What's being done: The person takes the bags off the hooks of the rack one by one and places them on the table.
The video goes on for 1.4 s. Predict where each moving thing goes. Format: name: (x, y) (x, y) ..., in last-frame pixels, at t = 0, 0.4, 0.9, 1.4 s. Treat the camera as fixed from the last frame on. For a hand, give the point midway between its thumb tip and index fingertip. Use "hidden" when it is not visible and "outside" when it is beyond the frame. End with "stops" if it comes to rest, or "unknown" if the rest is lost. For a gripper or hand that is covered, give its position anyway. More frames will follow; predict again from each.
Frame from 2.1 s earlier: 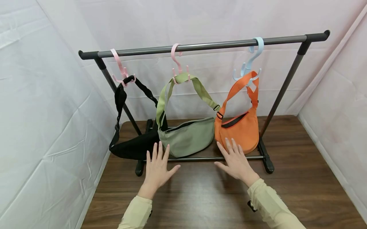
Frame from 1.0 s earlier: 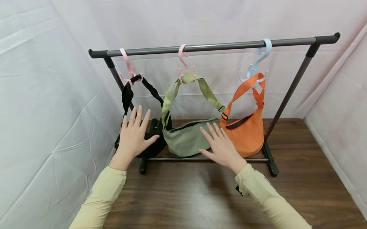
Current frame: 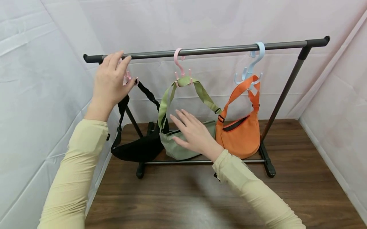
left hand: (131, 68) (122, 61) (120, 61) (119, 62)
right hand: (169, 126) (159, 115) (151, 102) (145, 88)

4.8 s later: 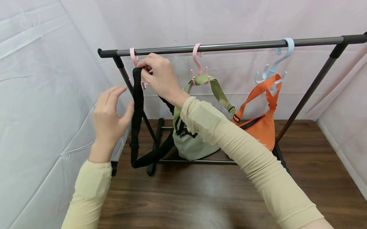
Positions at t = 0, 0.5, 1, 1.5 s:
left hand: (128, 95) (132, 148) (136, 164) (140, 170)

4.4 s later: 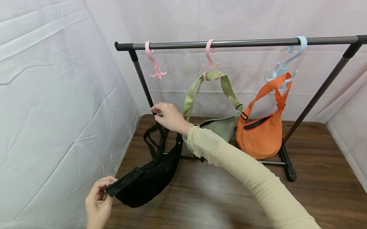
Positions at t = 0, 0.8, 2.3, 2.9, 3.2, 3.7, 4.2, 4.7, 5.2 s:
black crescent shoulder bag: (149, 183) (144, 183) (146, 196) (155, 196) (156, 190) (149, 185) (151, 178) stops
left hand: (116, 182) (103, 183) (103, 183) (116, 171) (120, 162) (119, 160) (124, 153) (128, 154) (129, 157)
right hand: (152, 113) (181, 135) (184, 166) (191, 177) (188, 176) (180, 169) (181, 167) stops

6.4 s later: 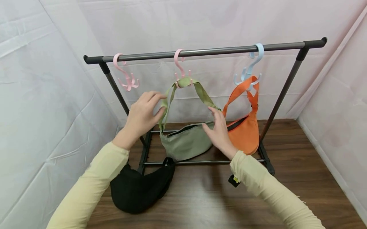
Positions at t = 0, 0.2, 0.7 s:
left hand: (162, 103) (170, 84) (175, 62)
right hand: (201, 115) (203, 109) (203, 107)

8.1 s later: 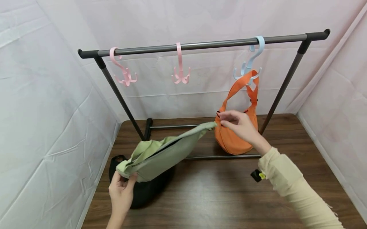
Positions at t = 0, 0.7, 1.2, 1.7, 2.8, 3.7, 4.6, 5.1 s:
green crescent shoulder bag: (164, 156) (153, 152) (155, 154) (168, 158) (192, 179) (201, 180) stops
left hand: (133, 166) (110, 171) (113, 172) (127, 170) (154, 171) (166, 167) (166, 166) (165, 152)
right hand: (214, 118) (194, 129) (191, 130) (203, 143) (221, 172) (226, 175) (224, 175) (234, 165)

